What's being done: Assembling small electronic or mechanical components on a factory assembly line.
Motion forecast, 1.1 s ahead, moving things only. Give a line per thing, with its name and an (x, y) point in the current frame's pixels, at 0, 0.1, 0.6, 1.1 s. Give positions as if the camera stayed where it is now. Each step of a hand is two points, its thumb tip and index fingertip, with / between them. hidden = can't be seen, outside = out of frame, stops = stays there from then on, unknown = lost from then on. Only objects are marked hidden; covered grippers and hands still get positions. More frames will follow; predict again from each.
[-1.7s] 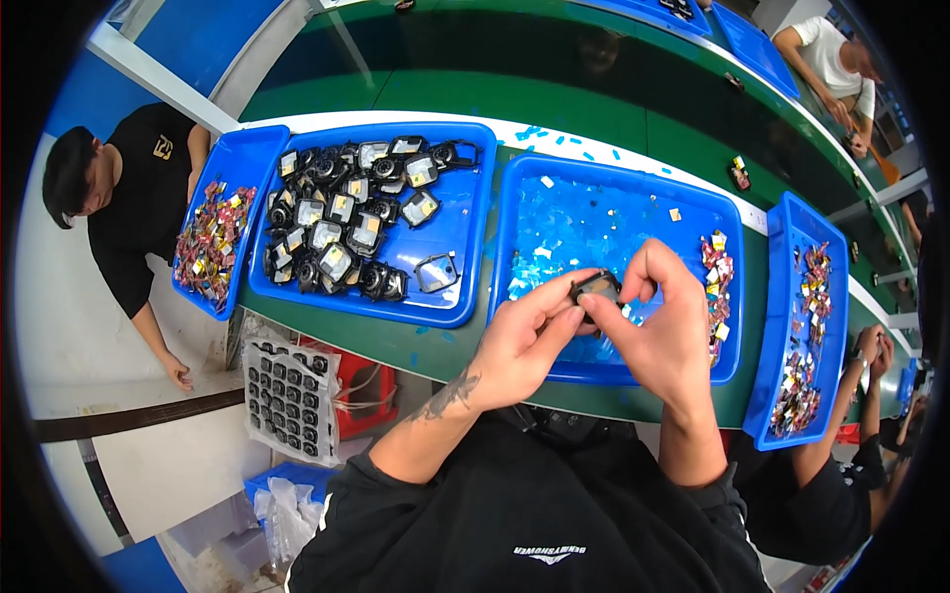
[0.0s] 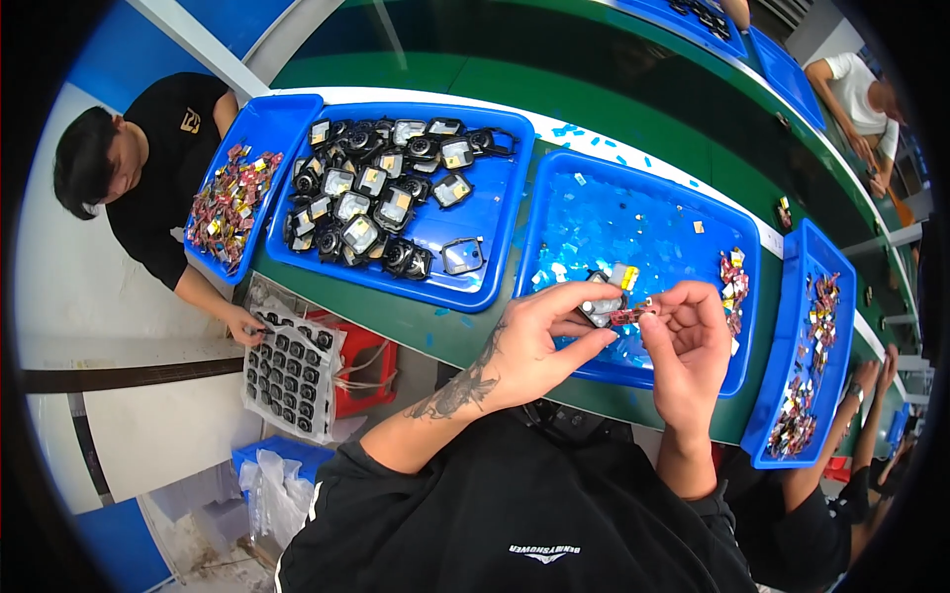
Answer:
small circuit board with wires and battery: (629, 308) (629, 311) (622, 304) (616, 289)
left hand: (606, 332)/(613, 297) (602, 332)/(612, 287) (602, 328)/(593, 270) (597, 315)/(584, 270)
right hand: (640, 319)/(660, 297) (636, 322)/(662, 294) (621, 317)/(648, 292) (617, 305)/(634, 264)

